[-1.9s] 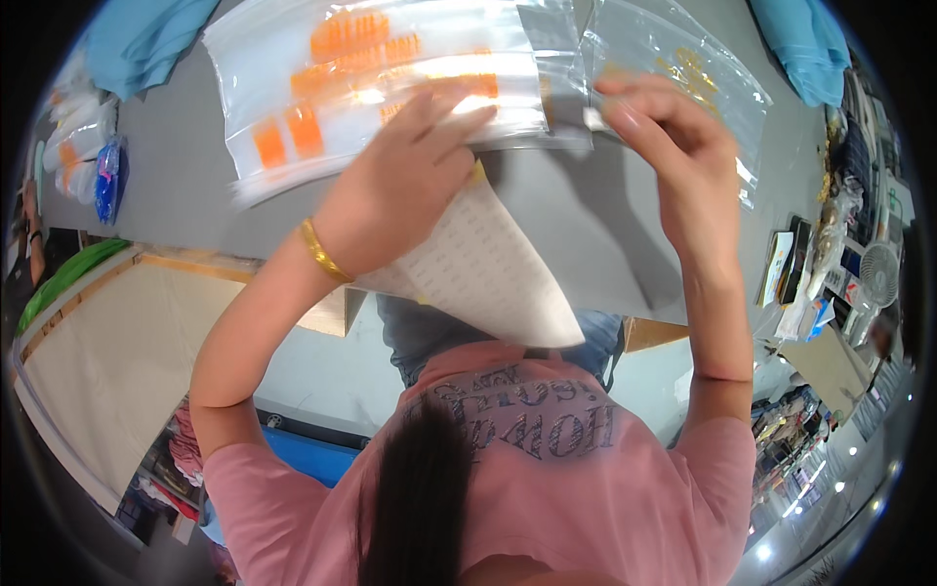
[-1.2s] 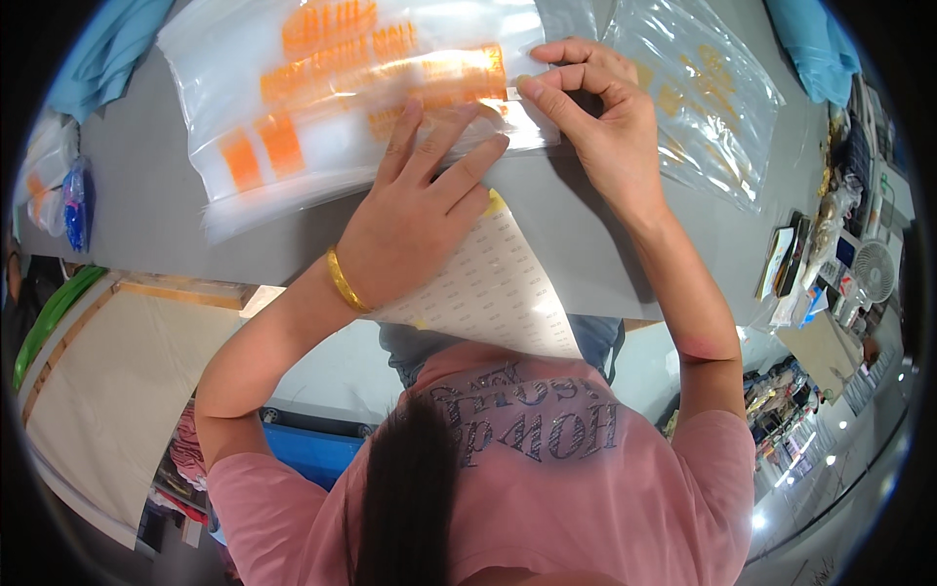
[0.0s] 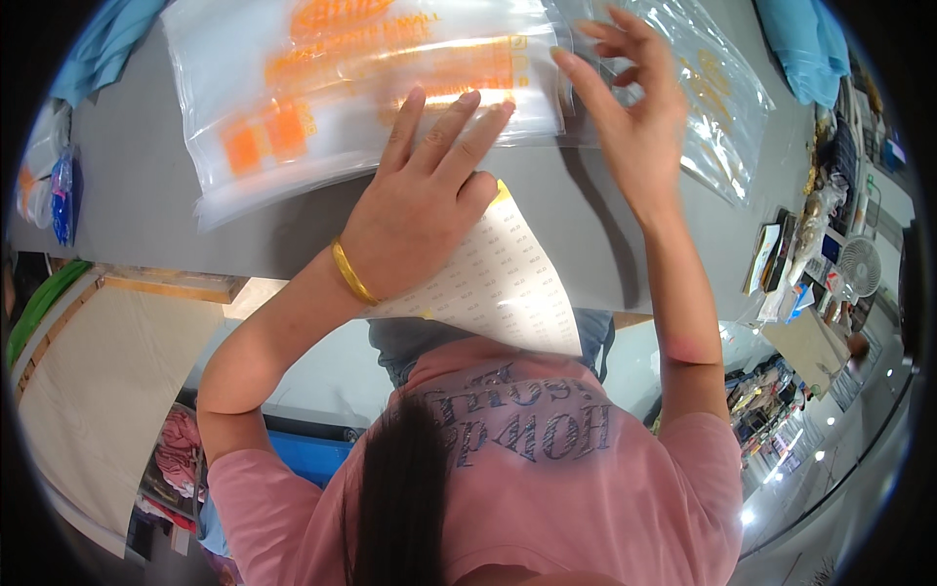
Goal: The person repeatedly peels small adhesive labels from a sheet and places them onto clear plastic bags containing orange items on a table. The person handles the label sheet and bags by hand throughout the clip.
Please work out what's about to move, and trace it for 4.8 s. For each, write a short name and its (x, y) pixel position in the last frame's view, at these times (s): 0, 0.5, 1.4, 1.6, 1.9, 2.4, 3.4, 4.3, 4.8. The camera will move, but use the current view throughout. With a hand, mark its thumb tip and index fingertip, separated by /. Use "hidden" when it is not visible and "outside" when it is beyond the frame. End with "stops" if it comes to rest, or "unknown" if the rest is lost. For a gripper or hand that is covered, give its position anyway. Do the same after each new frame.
white label sheet with yellow backing: (490, 278) (502, 267) (508, 268) (495, 286) (480, 251) (531, 259) (477, 288) (500, 266) (505, 259)
clear plastic bag with orange print: (366, 73) (366, 73) (366, 73) (380, 60) (604, 60) (697, 100) stops
small white adhesive label: hidden hidden hidden hidden hidden hidden (519, 184) (508, 97) hidden
left hand: (471, 192)/(454, 195) (469, 175)/(460, 172) (477, 174)/(468, 171) (469, 190)/(462, 185) (446, 184)/(470, 159) (531, 165)/(532, 173) (480, 165)/(508, 182) (459, 185)/(455, 176) (463, 179)/(460, 169)
right hand: (577, 46)/(613, 5) (535, 78)/(538, 89) (548, 17)/(584, 18) (539, 14)/(558, 26) (719, 41)/(722, 23) (580, 173)/(587, 144) (543, 208)/(544, 204) (528, 102)/(533, 99) (533, 56)/(569, 53)

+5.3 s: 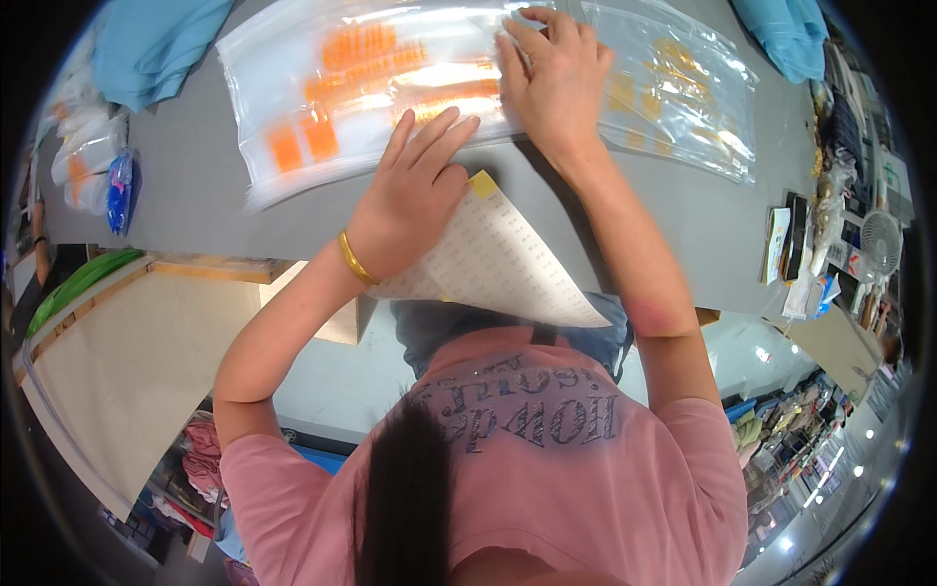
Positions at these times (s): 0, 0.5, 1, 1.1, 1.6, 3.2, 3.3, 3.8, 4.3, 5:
white label sheet with yellow backing: (495, 259) (493, 259) (514, 224) (515, 232) (511, 241) (503, 230) (507, 231) (504, 252) (512, 252) (513, 245)
clear plastic bag with orange print: (392, 88) (465, 67) (676, 89) (676, 89) (676, 89) hidden hidden hidden hidden hidden
clear plastic bag with orange print: hidden hidden (392, 83) (392, 83) (392, 83) (586, 67) (652, 80) (677, 89) stops
left hand: (457, 188)/(449, 185) (450, 217)/(446, 217) (491, 166)/(504, 171) (489, 169)/(503, 174) (465, 172)/(463, 166) (457, 173)/(476, 190) (458, 164)/(476, 187) (493, 174)/(508, 191) (468, 184)/(467, 176) (472, 182)/(468, 177)
right hand: (507, 39)/(514, 40) outside (592, 156)/(596, 122) (535, 179)/(531, 143) (582, 125)/(580, 123) outside (763, 45)/(756, 35) (548, 210)/(538, 184) (523, 95)/(532, 102) (520, 98)/(527, 105)

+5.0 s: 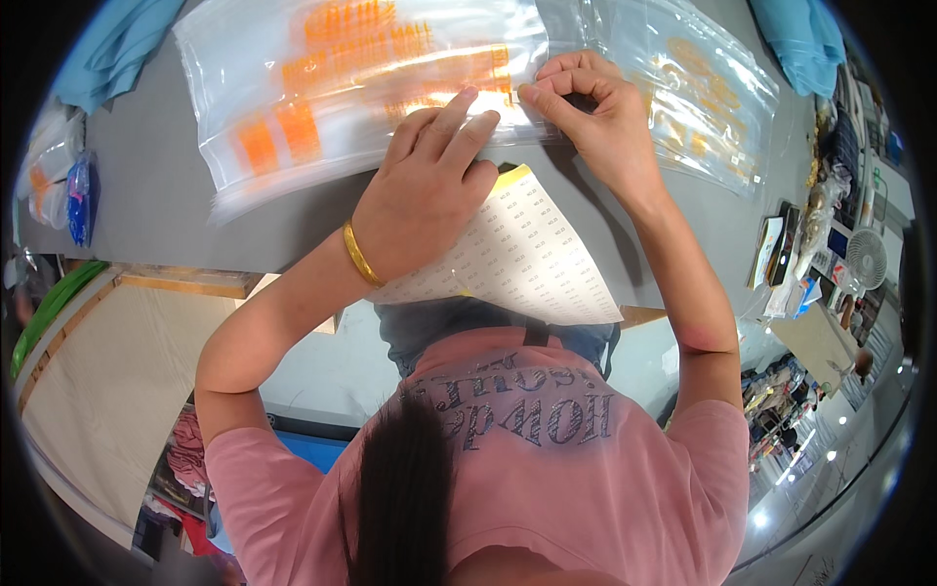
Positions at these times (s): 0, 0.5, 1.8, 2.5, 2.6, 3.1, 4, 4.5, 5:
white label sheet with yellow backing: (512, 256) (509, 263) (511, 260) (511, 242) (511, 241) (497, 263) (520, 247) (523, 281) (500, 258)
clear plastic bag with orange print: (373, 73) (373, 73) (373, 73) (373, 73) (373, 73) (377, 70) (680, 87) (693, 94) (693, 94)
small white adhesive label: (515, 95) (529, 84) (546, 81) (502, 89) hidden hidden hidden hidden hidden
small white adhesive label: hidden hidden hidden hidden hidden hidden hidden (560, 217) (546, 95)
left hand: (468, 185)/(464, 180) (468, 198)/(466, 184) (471, 196)/(462, 191) (472, 171)/(468, 158) (470, 170)/(470, 155) (458, 190)/(448, 189) (502, 188)/(513, 183) (531, 197)/(539, 208) (464, 180)/(458, 175)
right hand: (529, 94)/(534, 100) (540, 82)/(540, 86) (556, 87)/(559, 83) (517, 89)/(536, 84) (537, 52)/(574, 52) (527, 32)/(539, 25) (782, 98)/(797, 89) (583, 231)/(587, 215) (566, 95)/(564, 96)

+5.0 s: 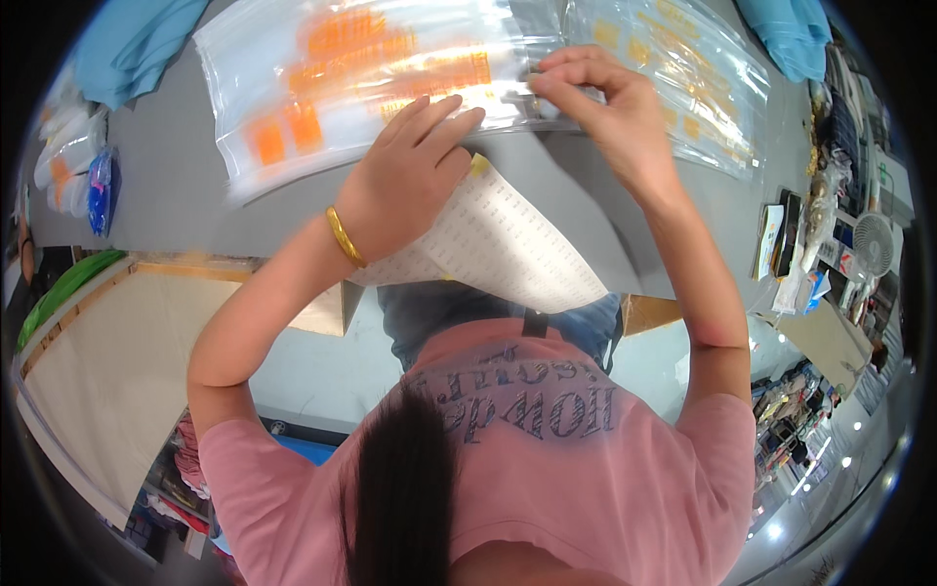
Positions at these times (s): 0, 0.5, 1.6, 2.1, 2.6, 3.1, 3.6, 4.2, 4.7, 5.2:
white label sheet with yellow backing: (490, 242) (497, 241) (497, 244) (493, 227) (503, 243) (506, 252) (515, 243) (519, 235) (502, 257) (493, 242)
clear plastic bag with orange print: (378, 78) (378, 78) (381, 71) (627, 61) (678, 77) (678, 77) (678, 77) (678, 77) (678, 77) hidden
clear plastic bag with orange print: hidden hidden hidden hidden (381, 72) (381, 72) (381, 72) (381, 72) (378, 73) (658, 68)
small white adhesive label: (524, 85) (494, 90) hidden hidden hidden hidden hidden hidden hidden hidden
small white adhesive label: hidden hidden hidden hidden (524, 170) (576, 103) (507, 92) hidden hidden hidden
left hand: (455, 169)/(449, 164) (459, 172)/(459, 163) (444, 204)/(432, 189) (435, 175)/(456, 185) (497, 154)/(505, 181) (458, 174)/(452, 171) (461, 178)/(456, 171) (467, 172)/(464, 164) (440, 193)/(430, 194) (449, 194)/(468, 178)
right hand: (541, 83)/(542, 85) (506, 91)/(512, 91) (512, 22)/(521, 17) (751, 50)/(732, 39) (548, 194)/(545, 170) (595, 106)/(587, 105) (518, 93)/(523, 93) (508, 52)/(546, 53) (516, 14)/outside (760, 50)/(754, 27)

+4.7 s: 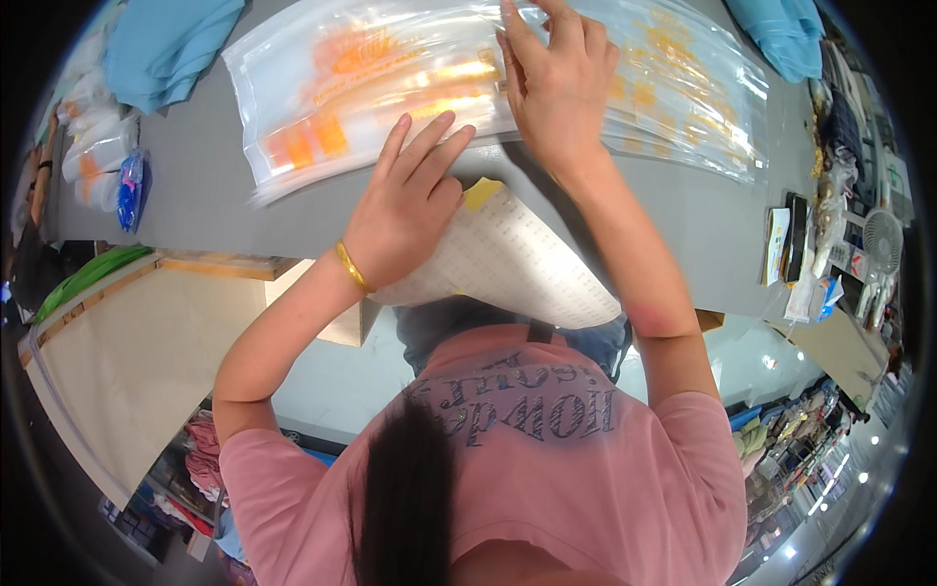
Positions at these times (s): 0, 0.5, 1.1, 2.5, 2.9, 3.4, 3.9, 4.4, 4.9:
white label sheet with yellow backing: (505, 261) (495, 244) (500, 230) (504, 246) (495, 253) (504, 284) (499, 289) (501, 299) (470, 239)
clear plastic bag with orange print: (389, 91) (653, 78) (674, 81) stops
clear plastic bag with orange print: hidden hidden (390, 91) (390, 91) (387, 96) (392, 88) (393, 91) (395, 90) (376, 71)
small white adhesive label: hidden hidden hidden (491, 113) (502, 103) (516, 90) (505, 96) hidden hidden
left hand: (447, 201)/(437, 201) (453, 198)/(472, 185) (476, 158)/(500, 171) (467, 183)/(466, 174) (441, 197)/(446, 187) (457, 226)/(470, 215) (469, 224)/(482, 214) (481, 240)/(468, 237) (417, 163)/(398, 169)
right hand: (507, 34)/(514, 6) (747, 48)/(740, 27) (549, 182)/(537, 149) (501, 121)/(519, 112) (506, 68)/(521, 74) (517, 43)/(515, 41) (518, 25)/(514, 30) (527, 28)/(530, 21) (452, 35)/(482, 50)

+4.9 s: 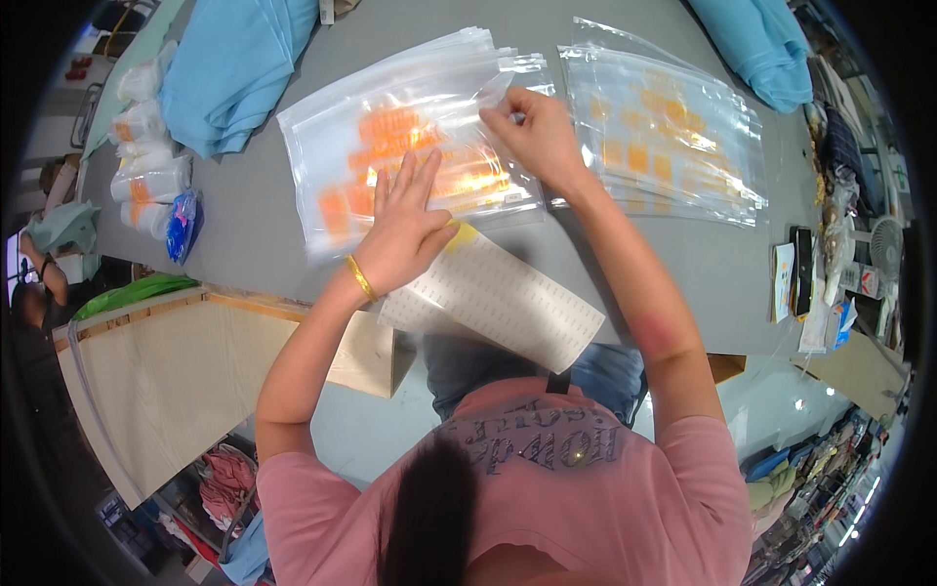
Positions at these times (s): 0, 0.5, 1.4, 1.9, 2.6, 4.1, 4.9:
white label sheet with yellow backing: (495, 297) (496, 298) (503, 314) (500, 311) (499, 339) (507, 315) (527, 310)
clear plastic bag with orange print: (413, 146) (413, 141) (428, 138) (448, 132) (420, 152) (670, 149) (670, 149)
left hand: (448, 229)/(432, 234) (447, 235)/(427, 239) (451, 252)/(438, 256) (443, 248)/(430, 251) (470, 279)/(460, 278) (510, 250)/(519, 271) (484, 250)/(479, 244)
right hand: (476, 115)/(502, 127) (492, 109)/(491, 94) (550, 102)/(563, 69) (567, 80)/(585, 52) (491, 107)/(485, 111) (554, 291)/(546, 271) (545, 176)/(548, 177)

